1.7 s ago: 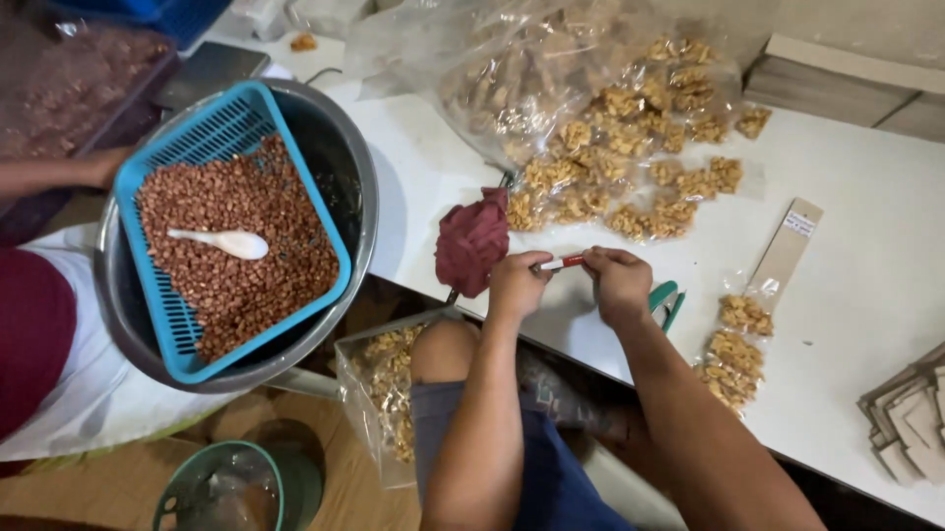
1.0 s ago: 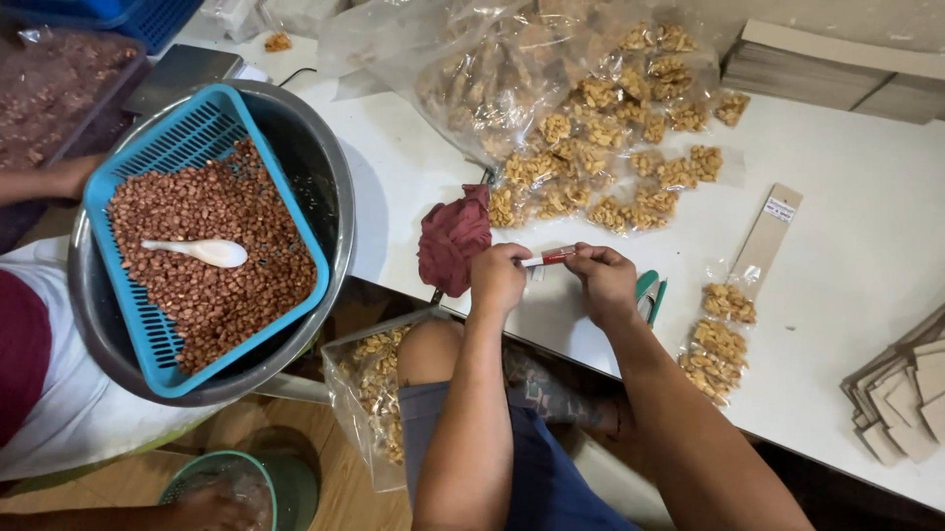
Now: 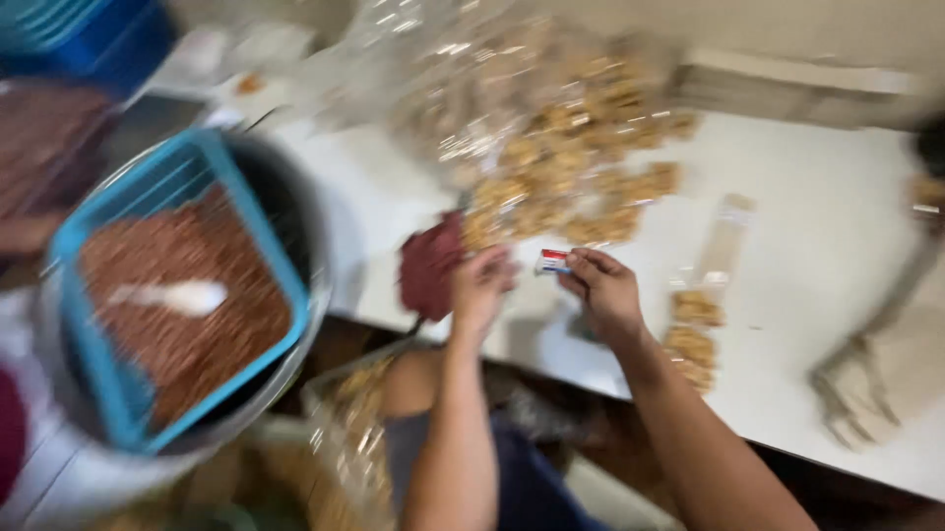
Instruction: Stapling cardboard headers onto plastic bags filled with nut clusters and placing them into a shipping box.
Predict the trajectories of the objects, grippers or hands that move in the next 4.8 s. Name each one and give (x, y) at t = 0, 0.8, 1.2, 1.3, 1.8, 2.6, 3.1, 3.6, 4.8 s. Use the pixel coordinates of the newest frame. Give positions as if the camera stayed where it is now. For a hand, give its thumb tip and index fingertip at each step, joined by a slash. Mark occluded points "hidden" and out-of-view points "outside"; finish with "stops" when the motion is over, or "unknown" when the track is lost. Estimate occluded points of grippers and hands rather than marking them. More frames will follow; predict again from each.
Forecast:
small red and white staple box: (554, 261) (755, 295) hidden hidden hidden hidden hidden hidden hidden
green stapler: (618, 310) (618, 310) (618, 310) (618, 310) (600, 326) (592, 309) (604, 271) (635, 292) (645, 250)
left hand: (509, 270)/(506, 251) (461, 262)/(457, 253) (472, 274)/(465, 261) (501, 289)/(484, 266) (497, 275)/(495, 271) (484, 281)/(478, 281) (604, 311)/(600, 296) (635, 330)/(637, 324) (663, 288)/(628, 264)
right hand: (574, 254)/(578, 252) (741, 287)/(745, 278) (636, 276)/(649, 269) (624, 278)/(633, 269) (591, 316)/(614, 299) (577, 307)/(597, 304) (615, 272)/(606, 289) (641, 264)/(619, 296) (714, 339)/(717, 336)

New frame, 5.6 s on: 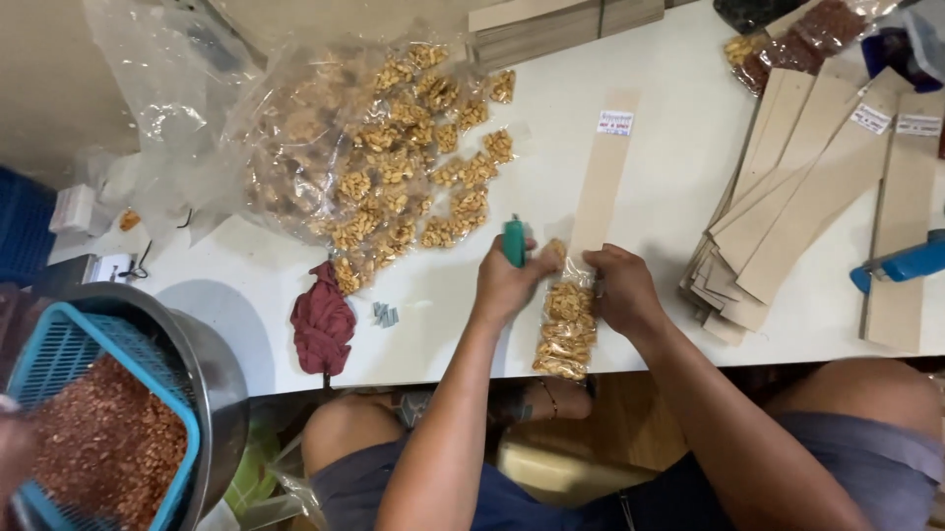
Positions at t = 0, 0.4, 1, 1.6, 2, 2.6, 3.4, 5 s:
green stapler: (514, 242) (523, 236) (535, 252) (542, 190) (484, 210) (537, 201) (545, 183) (384, 365)
labelled cardboard strip with snack packets: (588, 243) (593, 241) (593, 228) (578, 224) (586, 238) (593, 230) (589, 232) (616, 283)
small clear snack packet: (554, 255) (548, 244) (582, 261) (578, 274) (586, 273) hidden hidden hidden
left hand: (554, 264)/(531, 244) (545, 258)/(519, 244) (567, 275)/(549, 248) (559, 169)/(570, 183) (487, 227)/(480, 209) (571, 210)/(547, 210) (567, 159)/(579, 174) (403, 405)/(390, 366)
right hand: (583, 253)/(586, 257) (600, 239)/(600, 237) (588, 243)/(592, 261) (588, 255)/(584, 257) (601, 243)/(598, 255) (594, 234)/(597, 243) (600, 241)/(598, 259) (649, 294)/(628, 268)

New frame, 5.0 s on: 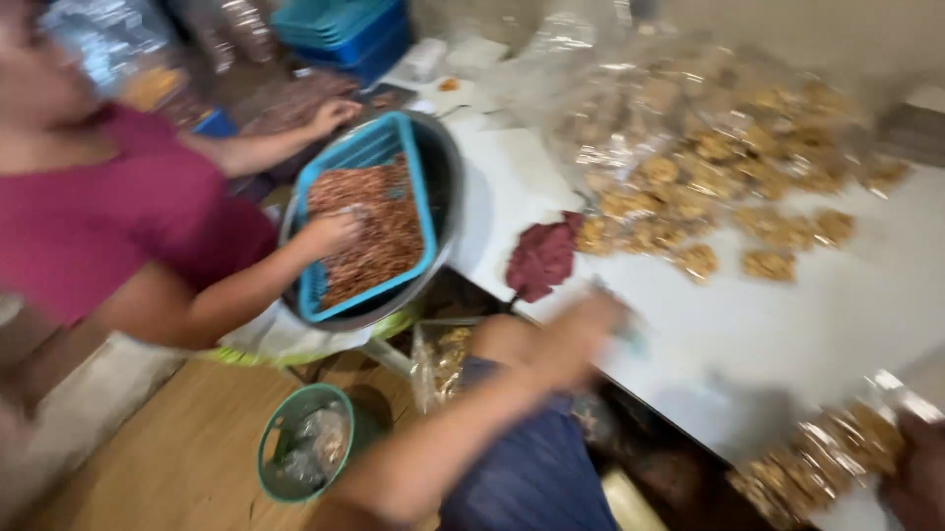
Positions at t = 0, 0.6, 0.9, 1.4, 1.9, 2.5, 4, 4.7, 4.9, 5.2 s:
green stapler: (626, 327) (647, 225) (844, 331) (868, 289) (750, 281) (822, 349) (859, 324) (868, 277) (779, 255) (819, 276)
labelled cardboard strip with snack packets: (849, 440) (866, 406) (865, 388) (864, 393) (838, 398) (856, 416) (850, 419) (849, 427) (820, 431) (845, 430)
small clear snack packet: (695, 261) (695, 261) (695, 261) (695, 261) (755, 316) (845, 399) hidden hidden hidden hidden
small clear snack packet: (768, 264) (768, 264) (768, 264) (768, 264) (768, 264) (768, 264) (861, 389) (853, 402) (836, 404) (860, 405)
small clear snack packet: hidden hidden (759, 219) (759, 219) (759, 219) (759, 219) (759, 219) (759, 219) (760, 220) (776, 243)
left hand: (617, 370)/(630, 332) (638, 232)/(638, 219) (829, 359)/(848, 325) (921, 306)/(879, 308) (737, 277)/(731, 275) (842, 386)/(837, 373) (894, 358)/(874, 338) (871, 284)/(852, 288) (763, 254)/(764, 246) (802, 276)/(802, 268)
right hand: (885, 482)/(879, 438) (885, 426)/(879, 409) outside/(886, 387) (881, 389)/(881, 394) (858, 385)/(868, 380) (904, 395)/(888, 407) (912, 387)/(895, 390) (925, 386)/(909, 384) (907, 400)/(894, 398) outside/(930, 402)

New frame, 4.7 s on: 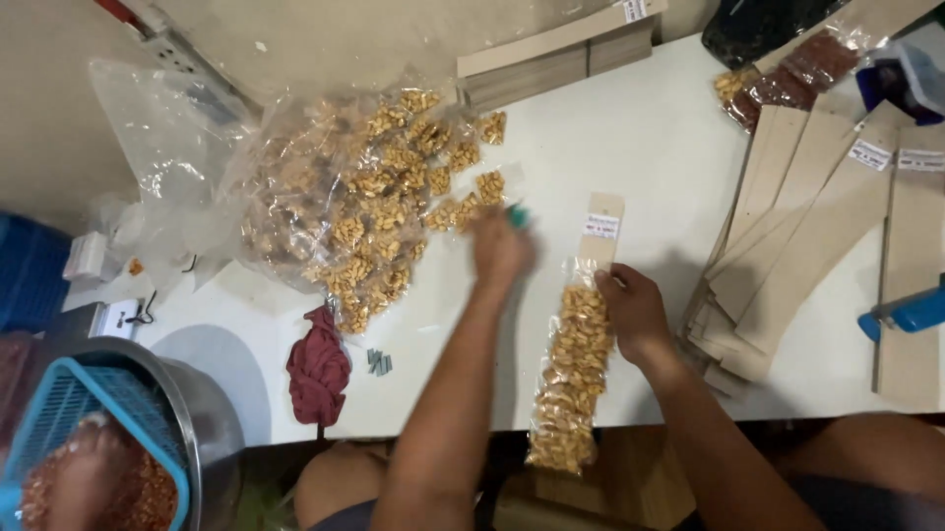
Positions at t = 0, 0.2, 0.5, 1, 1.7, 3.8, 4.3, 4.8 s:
green stapler: (517, 218) (471, 233) (503, 230) (489, 222) (555, 251) (245, 176) hidden hidden
labelled cardboard strip with snack packets: (582, 332) (578, 343) (578, 339) (581, 341) (584, 341) (384, 395) (396, 344) (378, 330)
small clear snack packet: (442, 215) (440, 218) (462, 226) (493, 274) (593, 291) hidden hidden hidden
small clear snack packet: (467, 211) (467, 211) (467, 211) (467, 211) (467, 211) (380, 199) (374, 169) (395, 183)
left hand: (520, 223)/(517, 230) (461, 241)/(458, 234) (493, 238)/(491, 231) (498, 243)/(488, 227) (590, 283)/(568, 262) (287, 119)/(245, 120) unknown
right hand: (589, 273)/(590, 271) (598, 282)/(595, 282) (613, 263)/(601, 279) (601, 253)/(595, 270) (610, 259)/(602, 271) outside/(419, 465) (453, 509)/(456, 389) (435, 451)/(435, 403)

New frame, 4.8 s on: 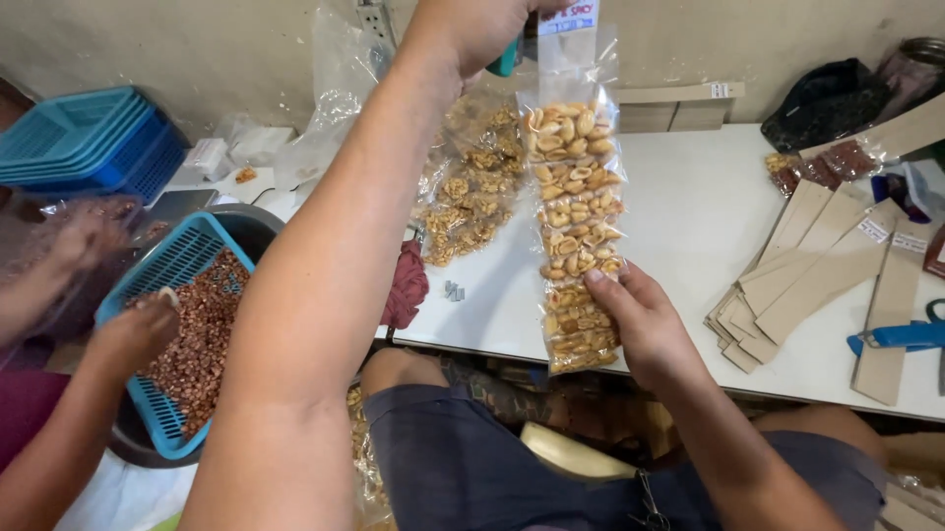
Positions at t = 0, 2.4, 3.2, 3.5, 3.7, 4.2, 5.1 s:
green stapler: hidden (593, 403) (516, 307) (518, 306) (509, 301) (504, 301) (552, 349)
bunch of snack packets: (443, 166) (443, 166) (461, 205) (480, 231) (501, 245) (565, 260) (527, 236)
right hand: (597, 270)/(581, 262) (705, 296)/(689, 334) (423, 183)/(425, 172) (435, 200)/(448, 190) (454, 213)/(461, 200) (499, 246)/(490, 202) (773, 325)/(785, 319)

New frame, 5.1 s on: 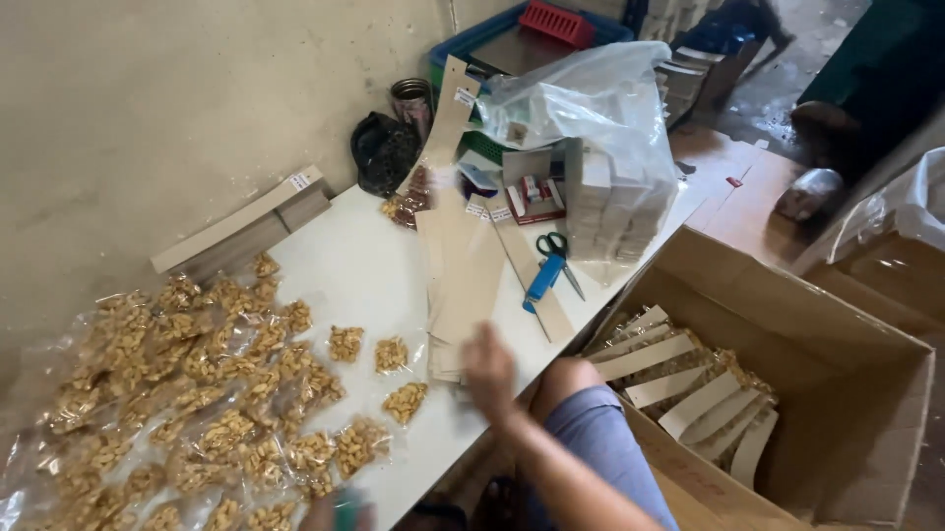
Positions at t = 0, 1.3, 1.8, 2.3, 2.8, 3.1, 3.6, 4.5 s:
green stapler: (347, 510) (333, 465) (283, 480) (300, 478) (330, 498) (275, 493) (248, 499) (302, 464)
labelled cardboard header strip: (470, 280) (341, 332) (318, 357) (330, 352) (339, 386) (312, 378) (308, 382) (318, 402)
left hand: (382, 510)/(362, 481) (366, 460)/(353, 457) (311, 452)/(310, 459) (318, 482)/(290, 480) (362, 487)/(352, 485) (301, 465)/(307, 474) (255, 506)/(242, 502) (342, 469)/(309, 454)
right hand: (468, 346)/(472, 331) (375, 430)/(373, 416) (367, 453)/(368, 425) (372, 456)/(369, 441) (362, 451)/(369, 467) (362, 462)/(369, 466) (360, 477)/(357, 461) (353, 472)/(368, 476)

